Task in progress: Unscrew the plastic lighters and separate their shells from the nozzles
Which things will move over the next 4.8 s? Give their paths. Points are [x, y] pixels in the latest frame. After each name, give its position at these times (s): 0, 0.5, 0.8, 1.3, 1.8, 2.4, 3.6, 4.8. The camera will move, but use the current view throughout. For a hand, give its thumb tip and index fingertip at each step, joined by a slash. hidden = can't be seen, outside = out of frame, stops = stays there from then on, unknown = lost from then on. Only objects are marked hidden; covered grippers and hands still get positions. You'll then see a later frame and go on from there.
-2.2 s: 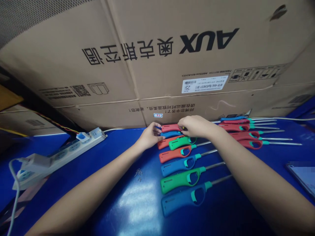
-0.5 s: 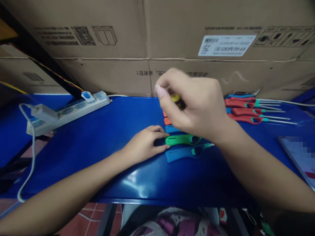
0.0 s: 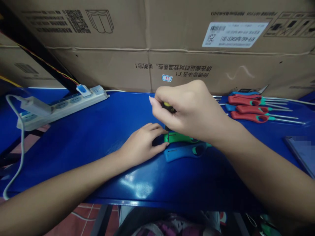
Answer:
black and yellow screwdriver: [169, 107] [168, 108] [167, 112] [165, 119] [171, 121] [171, 116] stops
right hand: [154, 99]/[159, 107] [155, 102]/[162, 109] [158, 113]/[157, 109] [157, 122]/[156, 117] [162, 119]/[161, 117] [163, 115]/[159, 109] [165, 120]/[161, 113] [166, 122]/[163, 117]

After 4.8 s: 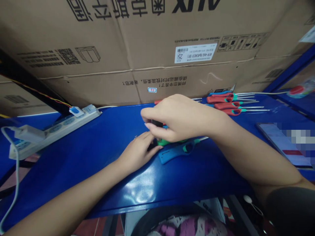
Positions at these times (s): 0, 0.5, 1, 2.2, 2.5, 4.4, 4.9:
black and yellow screwdriver: [157, 123] [158, 124] [156, 125] [177, 120] [165, 136] [165, 141] hidden
left hand: [161, 147]/[160, 140] [161, 147]/[160, 141] [161, 146]/[160, 141] [160, 140]/[160, 141] [159, 140]/[160, 138] [156, 134]/[154, 134] [139, 131]/[136, 134]
right hand: [151, 127]/[150, 125] [154, 128]/[151, 124] [152, 131]/[150, 125] [168, 128]/[167, 127] [161, 144]/[160, 143] [161, 149]/[162, 144] [158, 139]/[154, 134]

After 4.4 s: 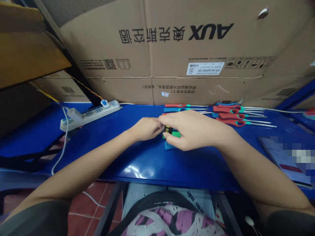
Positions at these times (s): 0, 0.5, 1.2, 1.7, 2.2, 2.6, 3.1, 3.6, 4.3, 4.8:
black and yellow screwdriver: [168, 130] hidden hidden [160, 126] [164, 127] [164, 126] [164, 127] [165, 125] [163, 128] [163, 129]
left hand: [162, 129]/[161, 129] [149, 125]/[146, 127] [169, 150]/[172, 141] [167, 148]/[168, 140] [166, 150]/[167, 141] [167, 150]/[167, 142] [167, 151]/[166, 143] [167, 152]/[165, 145] [167, 151]/[165, 145] [167, 150]/[166, 143]
right hand: [164, 134]/[165, 132] [163, 127]/[161, 125] [163, 127]/[162, 125] [158, 129]/[154, 120] [158, 127]/[161, 126] [161, 128]/[160, 125] [161, 131]/[161, 127] [162, 130]/[163, 126] [159, 133]/[158, 125] [159, 132]/[158, 126]

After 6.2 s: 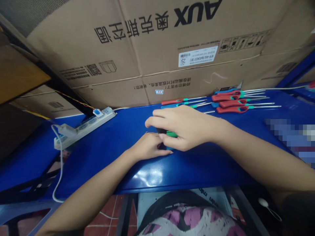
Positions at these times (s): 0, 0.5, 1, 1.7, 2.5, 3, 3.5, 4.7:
black and yellow screwdriver: [162, 131] [164, 131] [165, 126] [216, 103] [210, 110] [221, 112] [227, 108] [223, 116]
left hand: [172, 152]/[168, 145] [172, 153]/[170, 143] [172, 153]/[167, 147] [167, 147]/[170, 147] [167, 145]/[166, 147] [172, 143]/[165, 146] [170, 142]/[165, 145] [149, 124]/[142, 131]
right hand: [160, 136]/[153, 131] [164, 136]/[157, 129] [163, 130]/[159, 126] [217, 96]/[219, 101] [211, 104]/[211, 107] [222, 104]/[222, 107] [229, 103]/[230, 105] [215, 101]/[226, 104]

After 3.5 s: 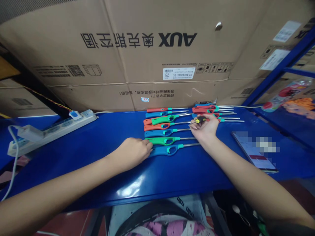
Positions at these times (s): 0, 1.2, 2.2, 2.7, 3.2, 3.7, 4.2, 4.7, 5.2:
black and yellow screwdriver: [200, 121] [197, 127] [207, 106] [229, 110] [224, 125] stops
blue lighter: [165, 150] [165, 150] [165, 150] [165, 150] [165, 150] [164, 151] [154, 162] [151, 156] [150, 158]
green lighter: [161, 140] [161, 140] [161, 140] [161, 140] [161, 140] [161, 140] [161, 140] [160, 140] [157, 149]
left hand: [149, 150]/[144, 153] [131, 131]/[123, 137] [137, 136]/[134, 138] [139, 139]/[137, 141] [141, 140]/[139, 142] [157, 158]/[162, 149] [153, 170]/[150, 167] [152, 162]/[151, 159] [154, 153]/[152, 148]
right hand: [202, 116]/[204, 118] [191, 114]/[200, 117] [208, 98]/[205, 102] [232, 104]/[237, 102] [228, 123]/[227, 122] [181, 151]/[182, 147] [166, 165]/[175, 165] [173, 140]/[176, 143] [166, 151]/[166, 150]

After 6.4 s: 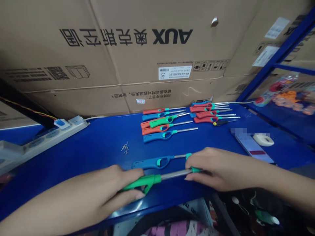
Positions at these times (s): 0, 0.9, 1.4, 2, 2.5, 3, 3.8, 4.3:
green lighter: [142, 183] [152, 150] stops
blue lighter: [158, 136] [165, 154] [161, 139] stops
orange lighter: [156, 130] [156, 130] [157, 129] [163, 145] [152, 138] [150, 138] [143, 130] [146, 132]
teal nozzle collar: hidden hidden hidden hidden [199, 164] [191, 172] [184, 118] [183, 119]
right hand: [187, 178]/[193, 180] [176, 158]/[182, 160] [173, 126]/[172, 125] [179, 145]/[182, 146] [177, 116]/[177, 119] [194, 182]/[197, 174] [182, 121]/[180, 119] [181, 123]/[177, 123]

